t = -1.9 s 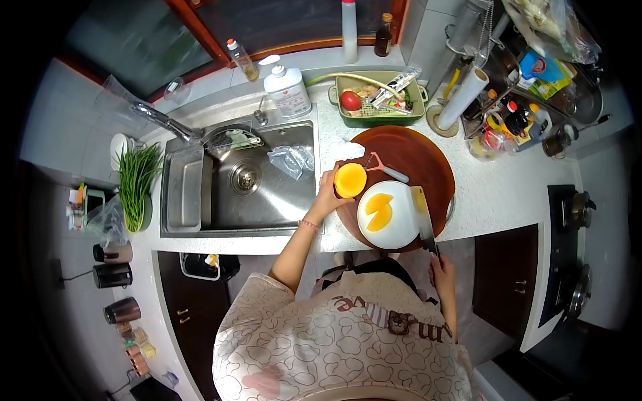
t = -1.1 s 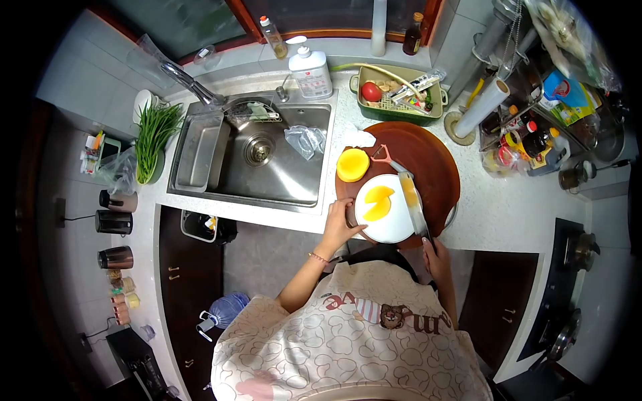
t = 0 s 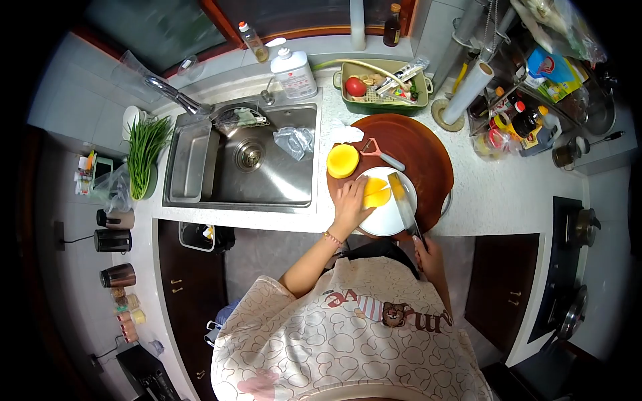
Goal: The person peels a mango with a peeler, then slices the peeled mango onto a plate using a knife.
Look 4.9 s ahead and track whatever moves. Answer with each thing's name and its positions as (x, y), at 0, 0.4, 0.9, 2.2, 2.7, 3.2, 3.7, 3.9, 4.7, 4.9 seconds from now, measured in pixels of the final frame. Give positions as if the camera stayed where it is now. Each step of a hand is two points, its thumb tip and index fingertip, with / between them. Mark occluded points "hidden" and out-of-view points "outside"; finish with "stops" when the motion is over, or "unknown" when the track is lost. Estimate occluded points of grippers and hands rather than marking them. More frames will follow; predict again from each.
kitchen knife with black handle: (404, 207) (394, 210) (392, 212) (387, 205) (386, 205) (386, 208) (392, 218) (395, 221) (397, 206) (387, 213)
small mango chunk: hidden hidden hidden hidden hidden hidden (386, 194) (388, 196) (401, 193) (400, 194)
right hand: (415, 239)/(415, 249) (403, 239)/(405, 244) (397, 238)/(403, 243) (396, 229)/(401, 236) (392, 230)/(400, 237) (392, 233)/(402, 244) (400, 246)/(407, 252) (406, 248)/(412, 259) (406, 237)/(408, 242) (394, 241)/(399, 245)

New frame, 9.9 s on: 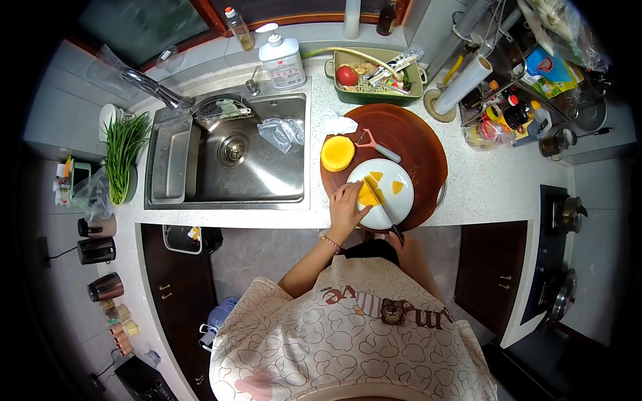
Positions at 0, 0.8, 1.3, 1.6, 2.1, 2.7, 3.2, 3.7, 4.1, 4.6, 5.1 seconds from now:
kitchen knife with black handle: (381, 210) (396, 224) (402, 218) (399, 216) (398, 214) (401, 210) (401, 211) (411, 217) (414, 217) (415, 223) (406, 215)
mango slice: (369, 198) (369, 198) (375, 198) (374, 197) (374, 197) (374, 197) (374, 197) (374, 197) (381, 197) (383, 203) (376, 205)
right hand: (393, 235)/(399, 243) (411, 251)/(419, 261) (414, 248)/(420, 259) (412, 245)/(418, 255) (415, 242)/(425, 247) (420, 233)/(426, 238) (418, 233)/(422, 236) (430, 239)/(439, 245) (433, 241)/(444, 248) (435, 248)/(446, 247) (429, 239)/(434, 249)

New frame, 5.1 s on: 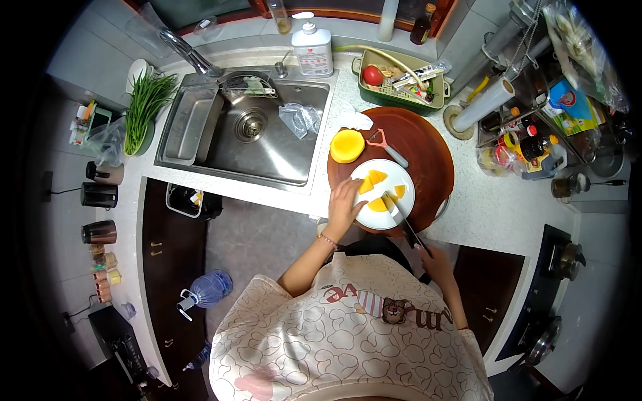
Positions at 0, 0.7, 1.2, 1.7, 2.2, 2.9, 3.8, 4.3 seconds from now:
kitchen knife with black handle: (401, 220) (403, 226) (398, 235) (398, 225) (393, 216) (386, 208) (384, 205) (386, 202)
right hand: (419, 248)/(423, 260) (417, 257)/(423, 269) (408, 263)/(417, 275) (404, 257)/(412, 268) (400, 249)/(407, 259) (404, 244)/(407, 247) (401, 232)/(411, 238) (406, 229)/(416, 235)

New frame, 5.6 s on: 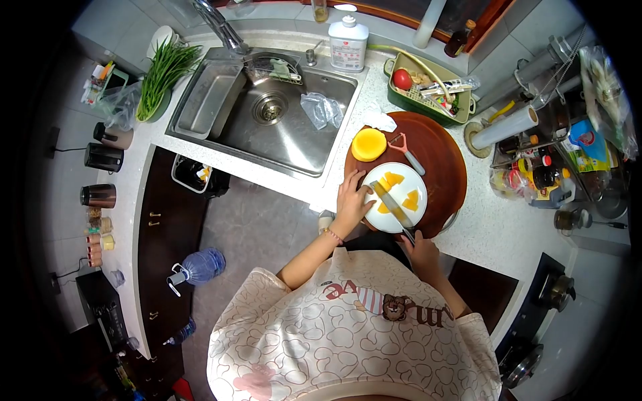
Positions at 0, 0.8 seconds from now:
kitchen knife with black handle: (392, 207) (405, 213)
left hand: (372, 203)/(369, 193) (360, 200)/(356, 193)
right hand: (405, 238)/(416, 243) (419, 238)/(429, 244)

